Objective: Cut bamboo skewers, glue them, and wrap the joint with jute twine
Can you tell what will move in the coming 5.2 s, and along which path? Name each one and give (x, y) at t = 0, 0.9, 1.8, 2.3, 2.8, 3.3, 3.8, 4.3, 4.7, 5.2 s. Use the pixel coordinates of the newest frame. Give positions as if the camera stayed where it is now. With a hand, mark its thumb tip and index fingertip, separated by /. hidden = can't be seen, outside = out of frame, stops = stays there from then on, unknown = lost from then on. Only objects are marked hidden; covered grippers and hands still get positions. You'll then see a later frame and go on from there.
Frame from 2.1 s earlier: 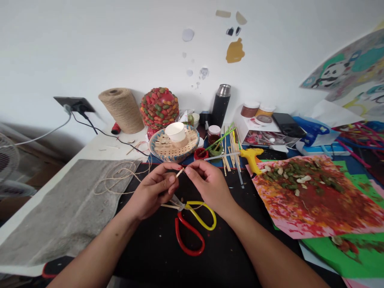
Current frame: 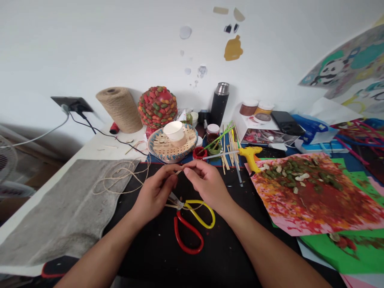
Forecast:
left hand: (177, 176)/(182, 169) (175, 180)/(176, 170) (180, 176)/(180, 169) (178, 177)/(182, 181) (177, 174)/(180, 172) (177, 173)/(175, 173) (177, 172)/(175, 176) (175, 175)/(177, 180) (177, 177)/(177, 187) (179, 180)/(176, 188)

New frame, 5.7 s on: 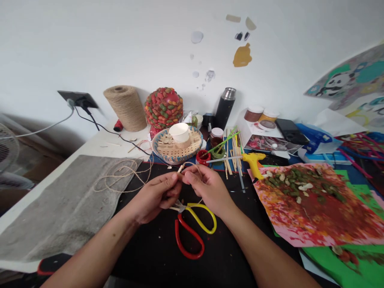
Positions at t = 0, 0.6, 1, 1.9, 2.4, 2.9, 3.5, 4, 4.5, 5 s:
short bamboo skewer piece: (180, 170) (186, 178) (182, 178) (179, 177) (189, 180) (183, 172) stops
left hand: (181, 174)/(182, 186) (185, 179)/(181, 188) (186, 184)/(181, 186) (181, 174)/(182, 195) (189, 182)/(188, 193) (182, 176)/(184, 180) (179, 171)/(180, 173) (180, 171)/(178, 182) stops
right hand: (185, 172)/(184, 176) (193, 164)/(190, 172) (192, 164)/(189, 173) (192, 165)/(188, 173) (192, 164)/(189, 172) (192, 168)/(189, 171) (191, 168)/(188, 173) (190, 170)/(186, 174) (189, 171)/(185, 175) (188, 172)/(184, 177)

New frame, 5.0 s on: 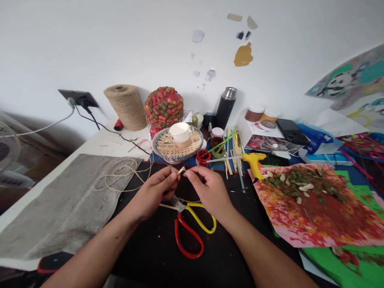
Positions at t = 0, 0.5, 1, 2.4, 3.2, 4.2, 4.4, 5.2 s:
left hand: (179, 172)/(177, 182) (183, 174)/(180, 177) (183, 174)/(180, 177) (182, 175)/(179, 183) (180, 176)/(185, 191) (180, 172)/(178, 176) (179, 169)/(174, 179) (183, 177)/(181, 181)

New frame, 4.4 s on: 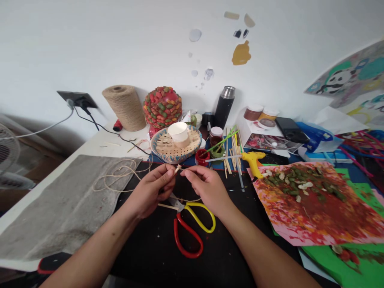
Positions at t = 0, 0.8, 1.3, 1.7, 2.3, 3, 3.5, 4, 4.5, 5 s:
left hand: (177, 169)/(173, 179) (181, 177)/(179, 181) (178, 175)/(176, 182) (178, 175)/(176, 182) (178, 178)/(172, 181) (178, 175)/(174, 175) (178, 171)/(180, 181) stops

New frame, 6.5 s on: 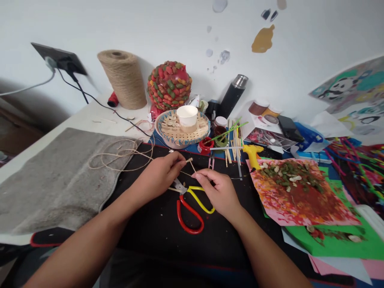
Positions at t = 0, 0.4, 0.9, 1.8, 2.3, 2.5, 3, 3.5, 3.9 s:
short bamboo skewer piece: (188, 161) (193, 167) (195, 178) (190, 170) (194, 170) (196, 174) (197, 187) (192, 180) (190, 169)
loose jute twine strand: (130, 153) (133, 152) (132, 152) (136, 152) (135, 152) (135, 152) (134, 152) (136, 153) (138, 152)
left hand: (185, 162)/(185, 167) (191, 167)/(188, 176) (192, 178)/(191, 186) (188, 170)/(188, 173) (193, 169)/(190, 179) (195, 173)/(191, 183) (197, 186)/(190, 195) (189, 180)/(189, 187) (188, 169)/(186, 174)

